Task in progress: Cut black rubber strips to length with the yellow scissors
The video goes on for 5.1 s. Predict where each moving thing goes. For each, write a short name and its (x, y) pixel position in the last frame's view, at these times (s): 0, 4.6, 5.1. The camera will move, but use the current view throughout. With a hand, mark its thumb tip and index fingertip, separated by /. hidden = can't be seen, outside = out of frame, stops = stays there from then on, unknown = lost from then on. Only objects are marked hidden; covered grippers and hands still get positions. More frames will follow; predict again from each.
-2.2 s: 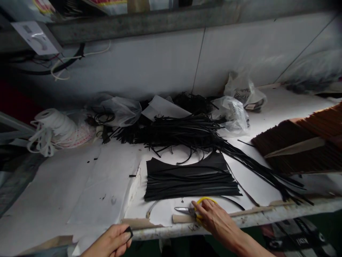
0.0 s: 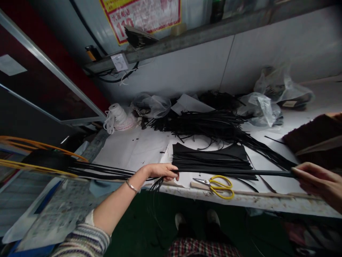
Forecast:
yellow-handled scissors: (215, 186) (203, 161) (213, 164)
bunch of long uncut black rubber strips: (160, 173) (137, 165) (139, 165)
left hand: (179, 179)/(177, 181) (172, 166)/(170, 169) (173, 166)/(170, 169)

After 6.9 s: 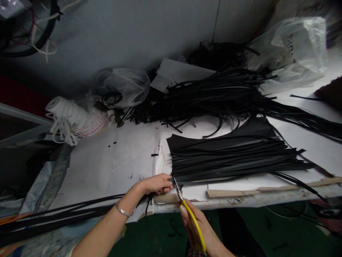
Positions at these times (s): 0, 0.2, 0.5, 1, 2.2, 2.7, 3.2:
yellow-handled scissors: hidden hidden hidden (182, 205) (207, 221) outside outside
bunch of long uncut black rubber strips: (96, 208) (96, 208) (94, 208) (95, 206) (75, 225) (86, 243) outside
bundle of cut black rubber strips: (230, 161) (230, 161) (230, 161) (230, 161) (230, 161) (230, 161) (241, 157)
left hand: (173, 188)/(171, 188) (172, 187)/(170, 188) (174, 186)/(170, 187) (174, 184)/(169, 185) (164, 196)/(157, 202) unknown

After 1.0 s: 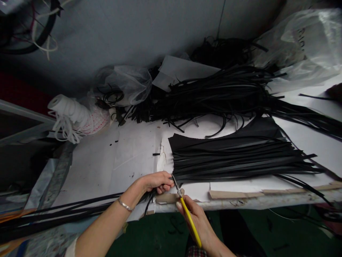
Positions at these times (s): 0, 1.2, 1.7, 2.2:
yellow-handled scissors: (184, 207) (211, 226) outside outside
bunch of long uncut black rubber strips: (96, 206) (75, 227) (87, 246) outside
bundle of cut black rubber strips: (236, 161) (236, 161) (236, 161) (246, 159)
left hand: (176, 186)/(170, 186) (166, 199)/(159, 204) unknown
right hand: (178, 204)/(178, 207) (210, 235)/(200, 213) outside (280, 137)/(267, 130)

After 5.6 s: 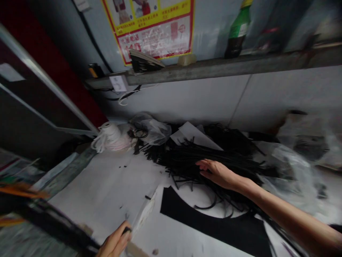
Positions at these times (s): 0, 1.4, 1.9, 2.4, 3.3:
bunch of long uncut black rubber strips: (64, 230) outside outside outside outside
right hand: (206, 171)/(199, 165) outside outside outside outside

